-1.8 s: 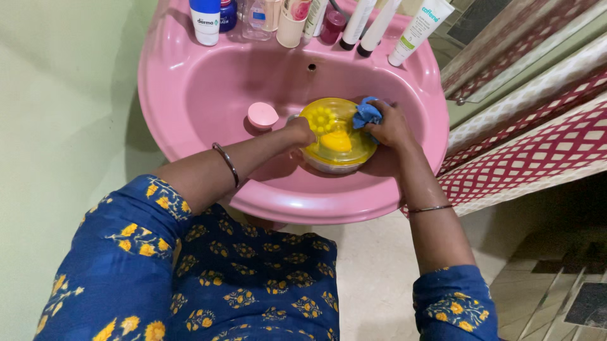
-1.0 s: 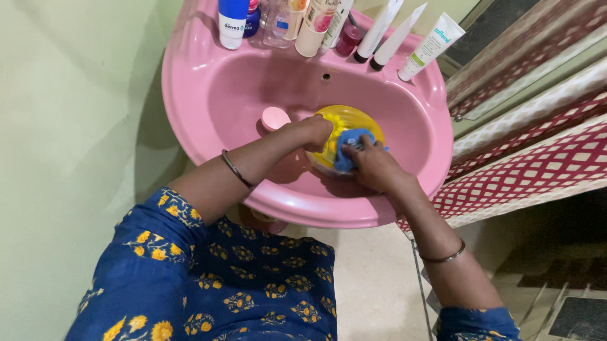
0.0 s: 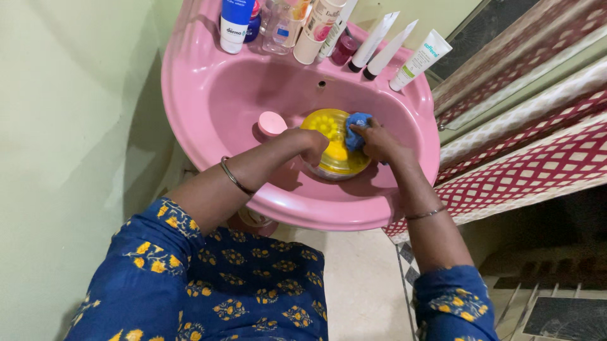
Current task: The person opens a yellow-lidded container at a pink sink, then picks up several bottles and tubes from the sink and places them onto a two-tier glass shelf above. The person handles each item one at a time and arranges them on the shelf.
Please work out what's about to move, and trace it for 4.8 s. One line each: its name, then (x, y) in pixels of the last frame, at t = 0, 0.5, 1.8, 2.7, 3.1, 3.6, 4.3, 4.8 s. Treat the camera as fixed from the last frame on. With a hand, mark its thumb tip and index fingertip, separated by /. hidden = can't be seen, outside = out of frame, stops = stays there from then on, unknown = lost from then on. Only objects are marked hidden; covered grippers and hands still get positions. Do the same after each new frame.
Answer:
yellow container lid: (335, 141) (339, 136) (341, 136) (382, 107) (383, 125) (400, 130) (429, 78) (437, 46)
clear round plastic container: (334, 152) (338, 148) (333, 145) (373, 117) (373, 133) (383, 143) (421, 100) (431, 76)
blue cloth: (357, 131) (310, 164) (375, 140) (417, 136) (425, 138) (423, 129) (445, 123) (430, 113)
yellow beaded hair clip: (325, 125) hidden (337, 113) (387, 85) (394, 104) hidden hidden hidden
left hand: (312, 164)/(309, 158) (314, 147)/(314, 144) (335, 112)/(308, 79) (368, 99)/(353, 76) (367, 115)/(377, 85) (373, 134)/(400, 105) (402, 121)/(405, 66) (415, 108)/(396, 53)
right hand: (372, 149)/(351, 127) (319, 171)/(297, 157) (372, 128)/(370, 114) (415, 120)/(416, 119) (418, 130)/(417, 127) (423, 126)/(412, 115) (470, 116)/(453, 90) (414, 112)/(439, 106)

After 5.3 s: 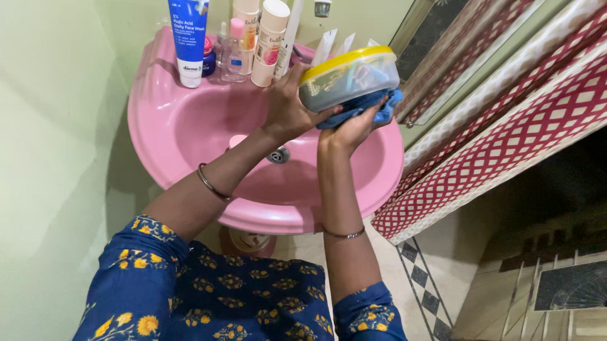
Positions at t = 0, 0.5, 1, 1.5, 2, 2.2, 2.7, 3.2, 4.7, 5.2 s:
yellow container lid: (347, 60) (344, 89) (339, 112) (333, 104) (344, 115) (348, 111) (333, 120) (323, 135) (309, 159) (319, 122)
clear round plastic container: (350, 82) (342, 110) (338, 133) (328, 121) (338, 133) (341, 128) (329, 132) (319, 148) (310, 169) (306, 171)
blue cloth: (367, 107) (377, 98) (380, 125) (376, 130) (381, 134) (385, 132) (383, 123) (362, 149) (352, 152) (350, 152)
left hand: (343, 111)/(316, 75) (335, 123)/(325, 91) (335, 141)/(335, 116) (337, 129)/(340, 121) (333, 149)/(341, 123) (337, 155)/(335, 96) (308, 94)/(311, 94) (303, 117)/(297, 112) (299, 199)/(308, 150) (313, 132)/(304, 131)
right hand: (385, 99)/(374, 81) (363, 104)/(378, 92) (376, 114)/(366, 105) (376, 119)/(372, 108) (377, 127)/(371, 117) (381, 125)/(375, 117) (372, 126)/(374, 107) (349, 134)/(343, 134) (347, 132)/(354, 128) (333, 152)/(326, 151)

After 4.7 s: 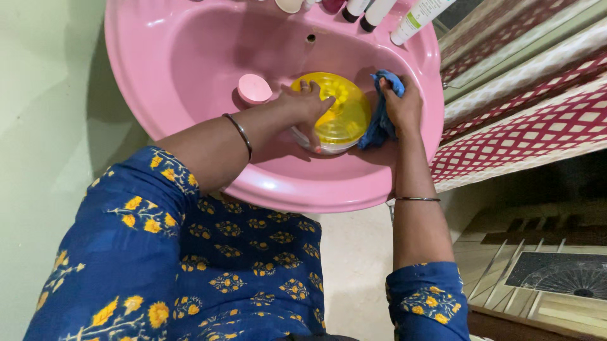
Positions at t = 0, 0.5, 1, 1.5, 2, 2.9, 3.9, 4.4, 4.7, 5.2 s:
yellow container lid: (331, 108) (354, 65) (352, 64) (352, 64) (351, 66) stops
left hand: (311, 153)/(331, 97) (345, 77)/(333, 72) (346, 74)/(333, 67) (347, 71)/(330, 67) (347, 71)/(330, 67) (347, 72)/(329, 69) (347, 75)/(333, 69) (346, 74)/(330, 70) (347, 74)/(338, 67) (346, 75)/(335, 68)
right hand: (383, 84)/(391, 80) (360, 106)/(352, 103) (310, 95)/(312, 83) (318, 93)/(317, 84) (329, 101)/(329, 96) (313, 103)/(314, 93) (315, 96)/(318, 81) (323, 94)/(322, 88) (317, 100)/(319, 98) (318, 94)/(321, 93)

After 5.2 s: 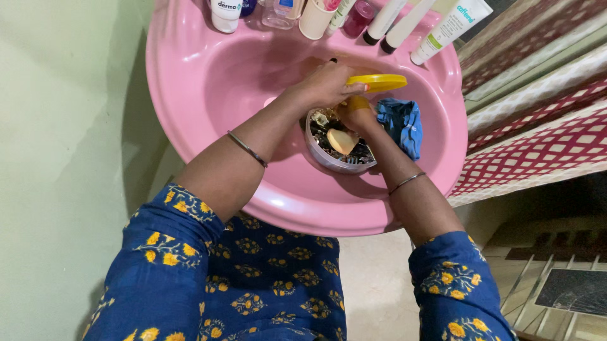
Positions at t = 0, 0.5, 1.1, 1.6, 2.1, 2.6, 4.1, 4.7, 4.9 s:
yellow container lid: (372, 83) (373, 82) (371, 85) (373, 85) (371, 85) (371, 87) (352, 114) (344, 118) (342, 120)
yellow beaded hair clip: hidden hidden hidden (364, 113) (358, 110) (351, 106) hidden (357, 107) (357, 107)
pale flower hair clip: hidden hidden hidden hidden (320, 119) (322, 134) hidden hidden hidden
left hand: (365, 89)/(353, 81) (366, 88)/(354, 82) (366, 91)/(354, 84) (367, 92)/(355, 84) (365, 91)/(356, 83) (364, 94)/(352, 86) (341, 152)/(349, 108) (339, 164)/(352, 121) (333, 163)/(348, 121)
right hand: (335, 106)/(337, 104) (339, 114)/(340, 103) (329, 120)/(335, 95) (321, 108)/(318, 94) (326, 111)/(327, 100) (337, 130)/(335, 124) (401, 130)/(394, 124) (385, 159)/(396, 105) (397, 135)/(395, 115)

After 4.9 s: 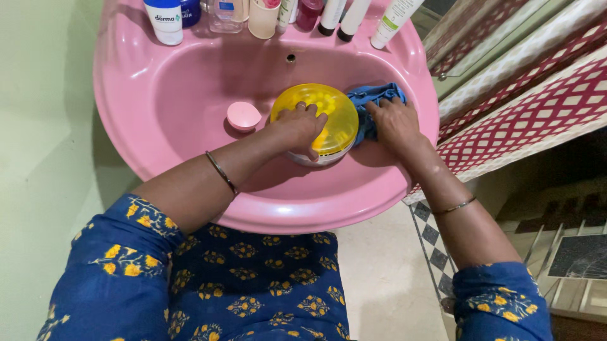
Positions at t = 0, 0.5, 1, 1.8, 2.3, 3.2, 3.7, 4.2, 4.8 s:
left hand: (313, 163)/(322, 119) (318, 169)/(340, 126) (311, 172)/(330, 121) (300, 168)/(317, 118) (292, 176)/(318, 117) (280, 169)/(314, 118) (278, 159)/(309, 126) (289, 151)/(308, 126) (275, 127)/(275, 108)
right hand: (375, 124)/(369, 104) (357, 117)/(349, 106) (348, 125)/(355, 109) (348, 126)/(340, 116) (338, 128)/(337, 123) (331, 134)/(335, 121) (326, 148)/(317, 111) (325, 168)/(317, 115) (320, 142)/(322, 108)

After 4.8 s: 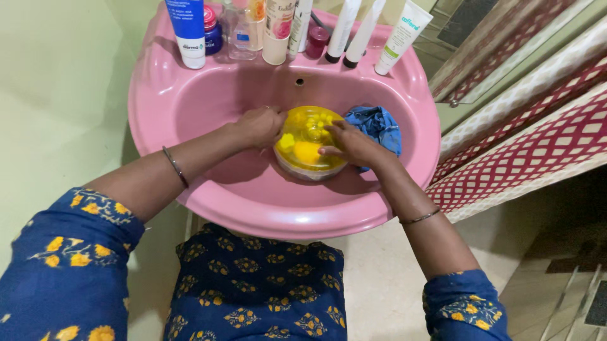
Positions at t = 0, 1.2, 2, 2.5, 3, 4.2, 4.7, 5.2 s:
yellow container lid: (311, 137) (318, 125) (330, 114) (327, 117) (324, 125) (311, 147) (306, 146) (304, 146)
clear round plastic container: (310, 149) (314, 138) (324, 130) (321, 132) (316, 140) (305, 158) (300, 157) (298, 157)
yellow beaded hair clip: (319, 124) (313, 107) (321, 93) (318, 95) (314, 102) (297, 131) (291, 130) (291, 132)
pale flower hair clip: (286, 142) (299, 139) (315, 130) (312, 134) (306, 144) (296, 162) (292, 160) (289, 158)
left hand: (281, 142)/(281, 125) (288, 155)/(294, 103) (303, 159)/(307, 112) (299, 162)/(305, 114) (294, 171)/(299, 121) (280, 185)/(290, 138) (281, 173)/(282, 156) (276, 171)/(273, 155)
right hand: (323, 158)/(326, 126) (353, 121)/(349, 114) (371, 108)/(370, 100) (368, 110)/(365, 97) (365, 120)/(366, 106) (336, 139)/(337, 130) (335, 149)/(339, 142) (331, 151)/(338, 136)

